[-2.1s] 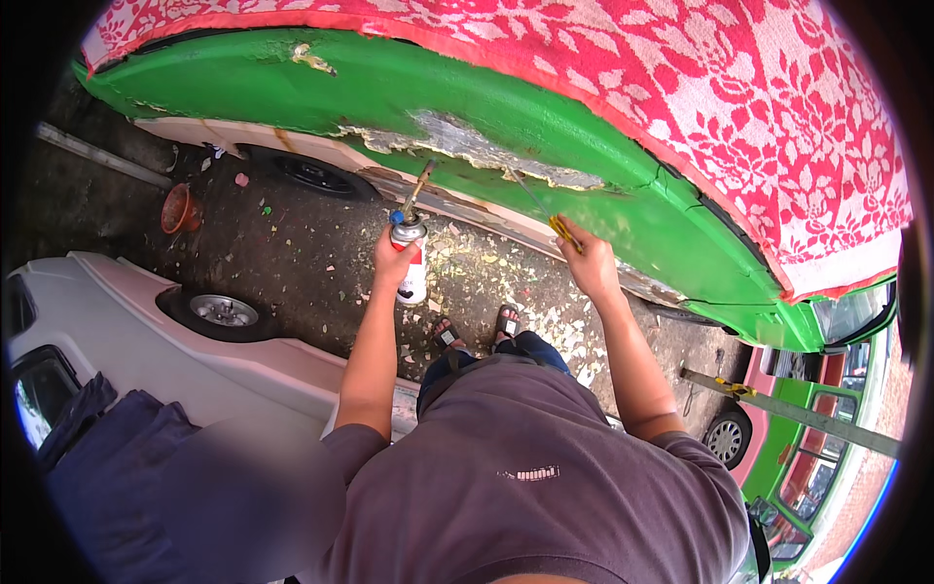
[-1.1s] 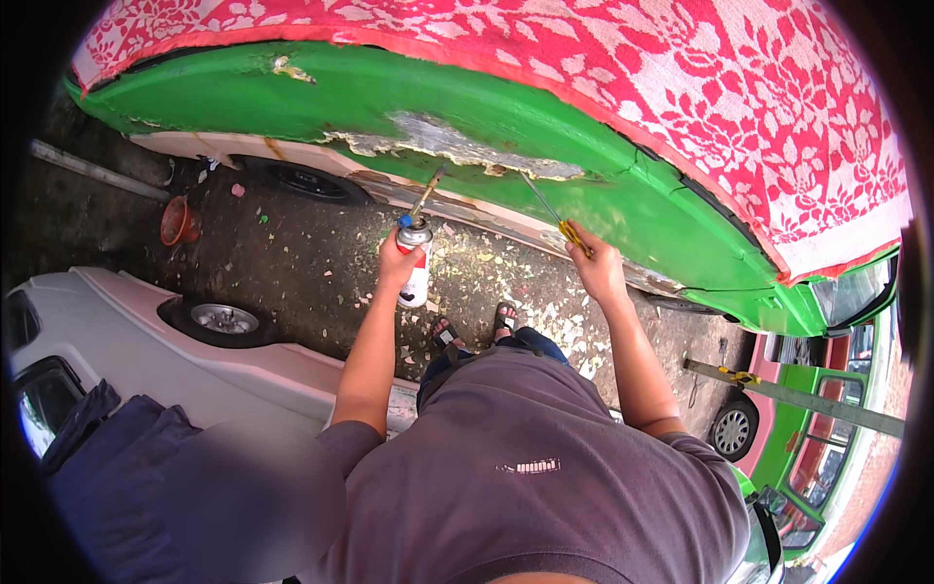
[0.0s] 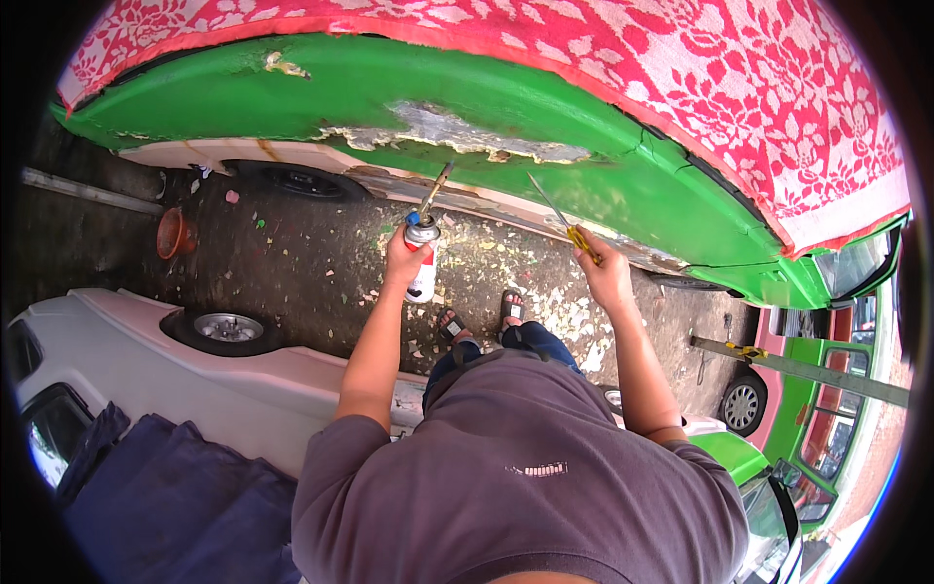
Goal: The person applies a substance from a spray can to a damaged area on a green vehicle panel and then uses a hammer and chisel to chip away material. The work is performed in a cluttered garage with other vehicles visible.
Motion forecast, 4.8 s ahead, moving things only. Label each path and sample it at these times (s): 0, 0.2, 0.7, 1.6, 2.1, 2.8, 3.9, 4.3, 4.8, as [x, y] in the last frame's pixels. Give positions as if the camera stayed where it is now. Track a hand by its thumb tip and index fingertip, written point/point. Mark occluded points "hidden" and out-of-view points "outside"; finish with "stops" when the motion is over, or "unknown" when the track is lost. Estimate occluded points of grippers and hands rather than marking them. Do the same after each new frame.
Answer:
white and red gas can with torch nozzle: [422, 239] [421, 237] [441, 240] [447, 243] [453, 243] [445, 237] [429, 237] [456, 242] [465, 234]
yellow-handled screwdriver: [566, 222] [568, 228] [583, 216] [597, 215] hidden hidden [592, 210] [596, 213] [604, 213]
left hand: [432, 242]/[422, 227] [430, 239]/[421, 223] [452, 243]/[440, 225] [459, 245]/[444, 229] [463, 246]/[449, 229] [456, 239]/[442, 221] [440, 238]/[427, 222] [467, 245]/[456, 226] [477, 239]/[464, 218]
right hand: [578, 252]/[583, 227] [578, 258]/[583, 233] [592, 244]/[595, 217] [610, 241]/[611, 217] unknown

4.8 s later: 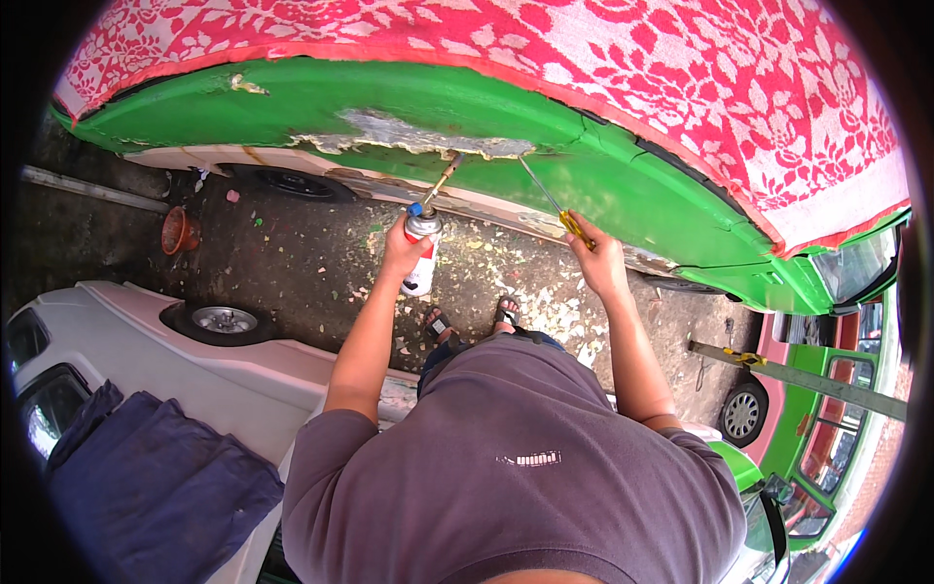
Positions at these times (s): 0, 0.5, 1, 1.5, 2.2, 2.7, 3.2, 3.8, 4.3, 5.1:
white and red gas can with torch nozzle: [423, 232] [423, 234] [440, 236] [437, 242] [454, 245] [461, 239] [469, 238] [465, 239] [460, 240] [455, 241]
yellow-handled screwdriver: [559, 209] [564, 210] [577, 213] [587, 213] [598, 232] [602, 248] [601, 257] [598, 255] [593, 257] [591, 258]
left hand: [433, 237]/[425, 217] [435, 238]/[425, 219] [450, 240]/[438, 219] [449, 241]/[436, 228] [464, 248]/[453, 232] [471, 243]/[461, 225] [479, 244]/[470, 224] [474, 243]/[465, 224] [469, 244]/[460, 228] [465, 244]/[456, 227]
right hand: [569, 237]/[574, 211] [575, 236]/[578, 211] [586, 241]/[590, 215] [600, 240]/[600, 215] [609, 259]/[612, 233] [608, 277]/[614, 252] [607, 286]/[614, 261] [603, 283]/[612, 257] [599, 286]/[606, 259] [598, 286]/[605, 260]

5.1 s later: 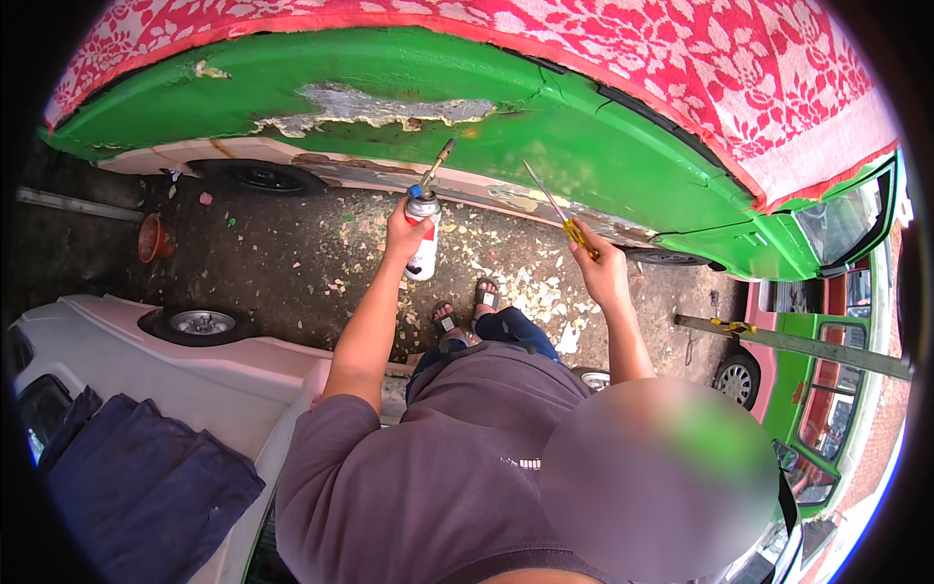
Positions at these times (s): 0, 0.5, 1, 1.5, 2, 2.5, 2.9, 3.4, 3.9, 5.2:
white and red gas can with torch nozzle: [423, 215] [416, 217] [411, 217] [410, 215] [404, 219] [410, 217] [403, 217] [406, 217] [412, 213] [429, 209]
left hand: [433, 217]/[423, 201] [426, 220]/[416, 204] [419, 220]/[411, 205] [419, 218]/[410, 204] [413, 220]/[405, 208] [420, 220]/[411, 207] [414, 217]/[405, 207] [416, 218]/[406, 203] [422, 215]/[410, 196] [440, 212]/[430, 195]

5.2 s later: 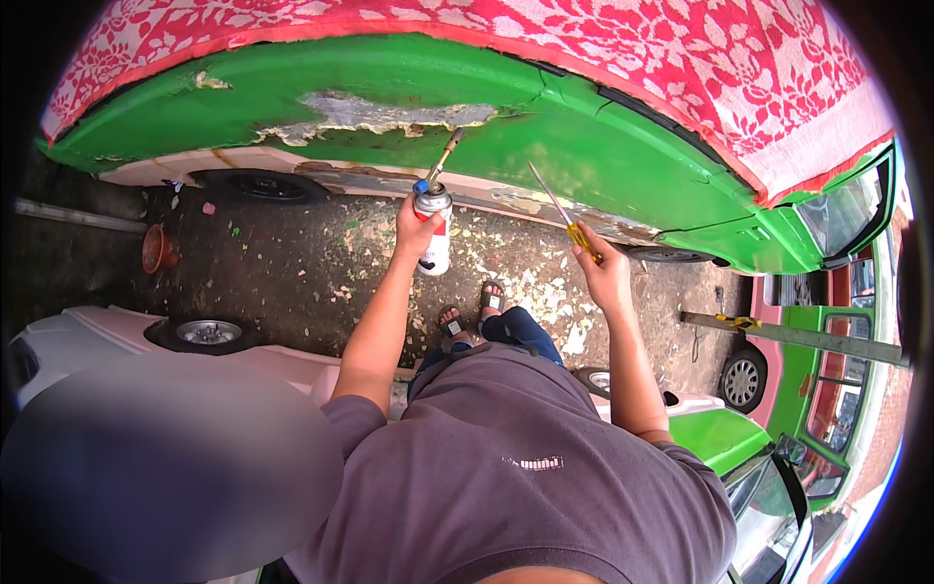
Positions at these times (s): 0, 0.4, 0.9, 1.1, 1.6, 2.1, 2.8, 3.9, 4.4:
white and red gas can with torch nozzle: [433, 209] [433, 207] [449, 206] [449, 202] [452, 195] [452, 200] [447, 199] [458, 201] [460, 199]
yellow-handled screwdriver: [568, 220] [571, 217] [576, 213] [576, 212] [578, 208] [581, 210] hidden [585, 207] hidden
left hand: [444, 212]/[434, 194] [445, 208]/[433, 190] [460, 209]/[449, 189] [462, 206]/[450, 186] [465, 199]/[453, 180] [465, 204]/[453, 183] [460, 203]/[447, 182] [468, 206]/[457, 184] [470, 204]/[460, 184]

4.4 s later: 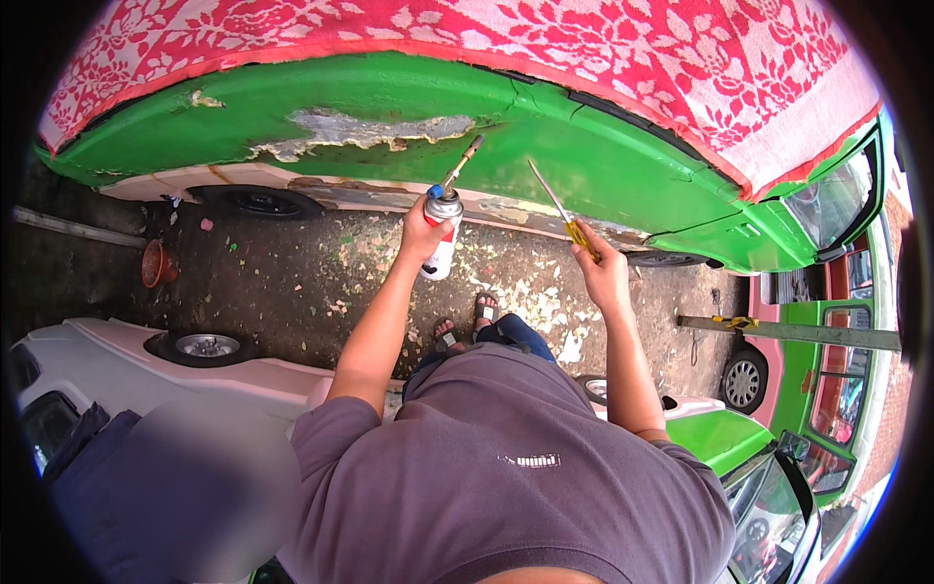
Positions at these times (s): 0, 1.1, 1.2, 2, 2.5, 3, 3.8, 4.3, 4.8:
white and red gas can with torch nozzle: [444, 215] [431, 217] [430, 221] [428, 223] [421, 223] [414, 226] [387, 235] [337, 232] [304, 240]
yellow-handled screwdriver: hidden [564, 221] [564, 220] [560, 217] [555, 212] [551, 208] [525, 206] [494, 180] [426, 160]
left hand: [453, 219]/[443, 200] [443, 221]/[432, 204] [442, 224]/[431, 205] [438, 228]/[428, 208] [432, 226]/[420, 208] [424, 229]/[413, 212] [397, 235]/[386, 223] [344, 229]/[333, 224] [310, 235]/[300, 231]

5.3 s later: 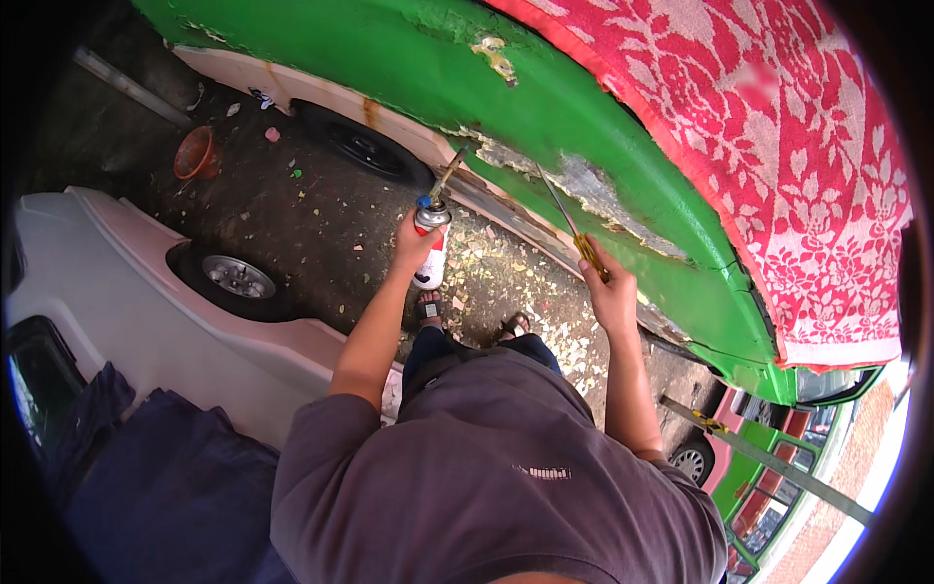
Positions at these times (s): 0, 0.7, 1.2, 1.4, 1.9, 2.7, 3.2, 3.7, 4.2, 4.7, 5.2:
white and red gas can with torch nozzle: [432, 223] [433, 217] [431, 217] [429, 214] [427, 211] [417, 209] [419, 212] [415, 211] [412, 211] [408, 214] [407, 217]
yellow-handled screwdriver: [574, 229] [566, 215] [565, 216] [564, 215] [561, 218] [505, 168] [517, 176] [520, 179] [504, 171] [526, 181] [525, 185]
left hand: [443, 227]/[434, 210] [443, 223]/[435, 204] [442, 223]/[435, 203] [438, 220]/[431, 201] [438, 216]/[430, 199] [428, 215]/[420, 197] [429, 220]/[422, 200] [426, 216]/[420, 197] [422, 217]/[417, 196] [417, 220]/[412, 203] [414, 221]/[410, 203]
right hand: [584, 264]/[592, 237] [572, 249]/[582, 222] [571, 250]/[581, 223] [571, 250]/[581, 223] [569, 251]/[577, 225] [523, 190]/[522, 172] [534, 206]/[534, 186] [533, 203]/[533, 185] [523, 198]/[523, 179] [535, 207]/[537, 191] [535, 204]/[538, 188]

